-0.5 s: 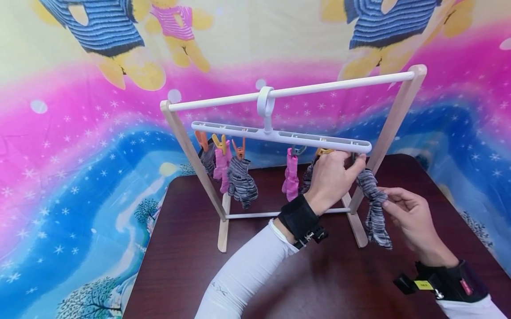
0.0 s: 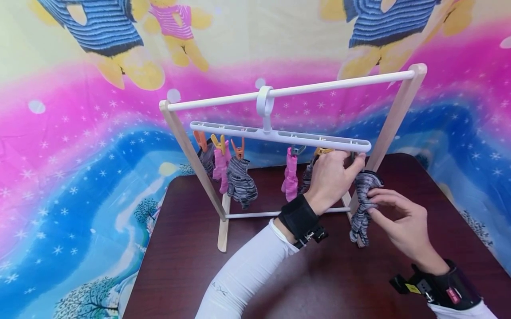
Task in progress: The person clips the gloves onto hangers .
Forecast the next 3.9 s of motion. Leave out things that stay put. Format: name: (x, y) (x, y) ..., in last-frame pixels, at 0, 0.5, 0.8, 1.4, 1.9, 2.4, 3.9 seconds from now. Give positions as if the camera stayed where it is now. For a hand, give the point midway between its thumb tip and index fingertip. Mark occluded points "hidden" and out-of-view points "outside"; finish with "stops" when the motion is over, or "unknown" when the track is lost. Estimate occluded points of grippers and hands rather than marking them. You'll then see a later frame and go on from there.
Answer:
gray and black striped glove: (363, 203) (362, 199) (361, 198) (358, 195) (357, 192) (357, 189) (360, 187)
left hand: (359, 164) (359, 165) (360, 165) (362, 165) (363, 166) (368, 163) (368, 159)
right hand: (374, 205) (369, 202) (368, 204) (363, 202) (361, 197) (359, 194) (363, 191)

